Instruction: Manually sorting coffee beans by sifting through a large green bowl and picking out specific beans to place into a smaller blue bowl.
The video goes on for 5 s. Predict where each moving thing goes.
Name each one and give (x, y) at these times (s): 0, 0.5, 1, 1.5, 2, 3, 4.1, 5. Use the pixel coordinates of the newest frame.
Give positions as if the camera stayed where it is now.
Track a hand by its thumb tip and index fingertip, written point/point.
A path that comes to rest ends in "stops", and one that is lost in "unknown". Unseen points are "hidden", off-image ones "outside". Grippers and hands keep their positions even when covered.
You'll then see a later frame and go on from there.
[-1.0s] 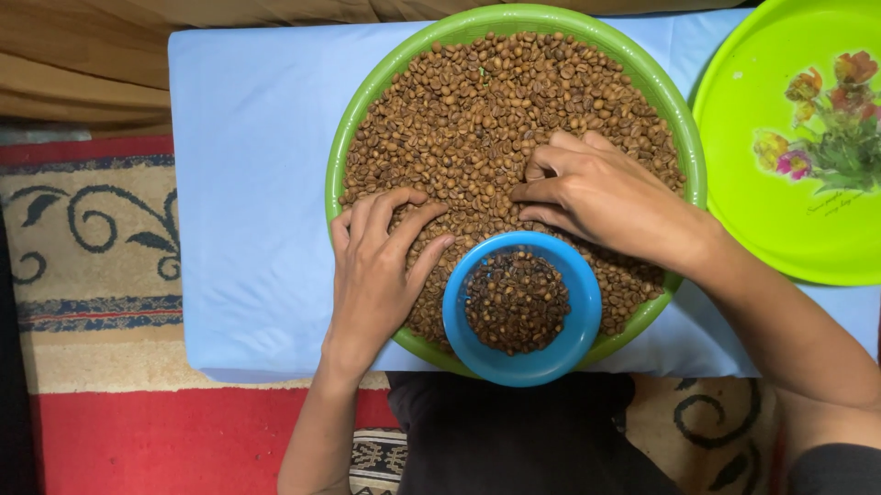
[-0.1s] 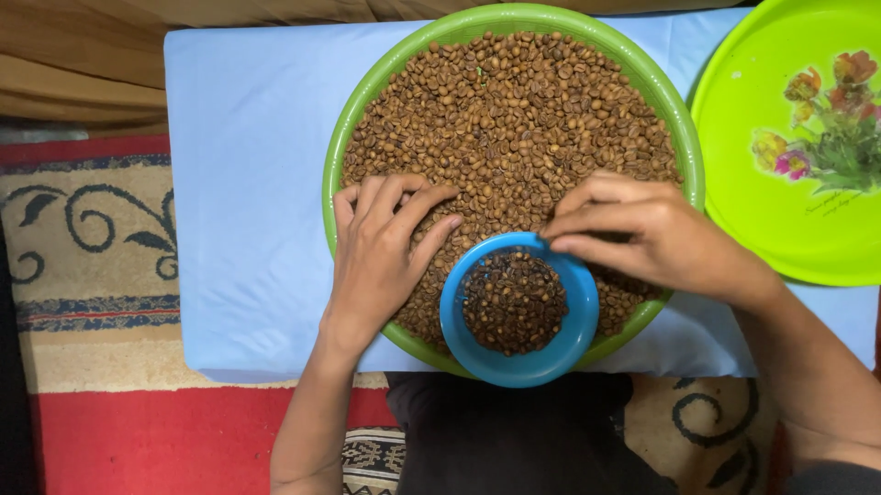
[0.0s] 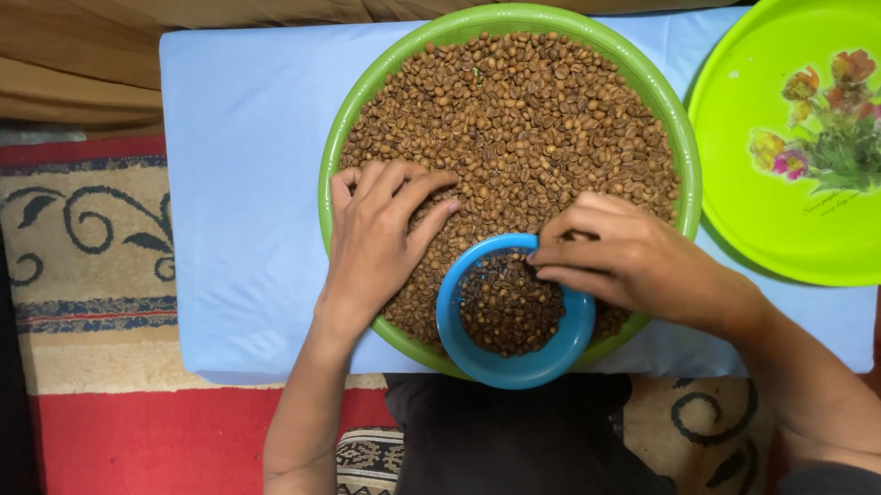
brown coffee bean: hidden hidden hidden (473, 204) (483, 269) hidden hidden hidden
left hand: (459, 208)/(451, 177) (477, 142)/(472, 134) (466, 143)/(456, 140) (470, 215)/(471, 199) (483, 281)/(479, 262) (439, 245)/(437, 230) (441, 211)/(435, 193) (475, 175)/(485, 175)
right hand: (547, 275)/(535, 263) (547, 312)/(521, 286) (572, 262)/(563, 245) (517, 199)/(522, 173) (530, 191)/(536, 154) (512, 175)/(512, 166) (517, 191)/(519, 174) (513, 309)/(518, 302)

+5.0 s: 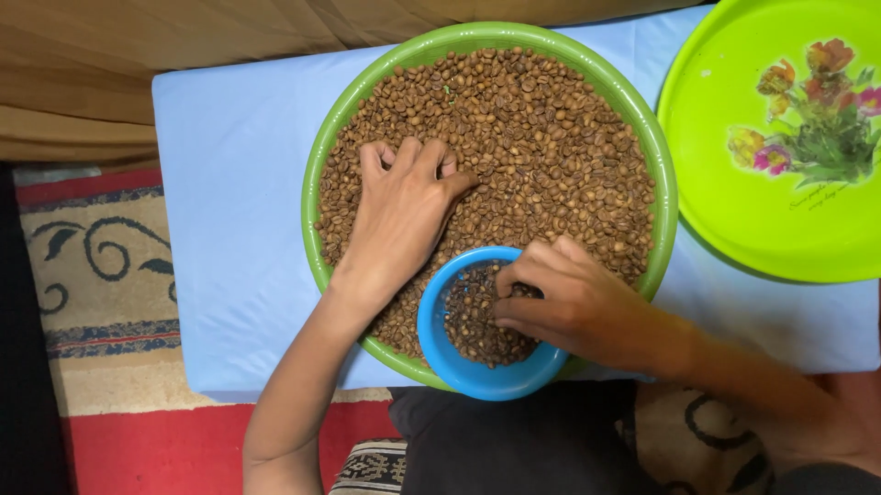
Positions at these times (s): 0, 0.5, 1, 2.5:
brown coffee bean: hidden hidden (474, 211) (465, 257)
left hand: (456, 189)/(467, 187) (462, 195)/(462, 189) (476, 222)/(476, 190) (465, 269)/(465, 236)
right hand: (496, 319)/(500, 312) (529, 283)/(528, 275) (518, 169)/(525, 151) (543, 239)/(537, 213)

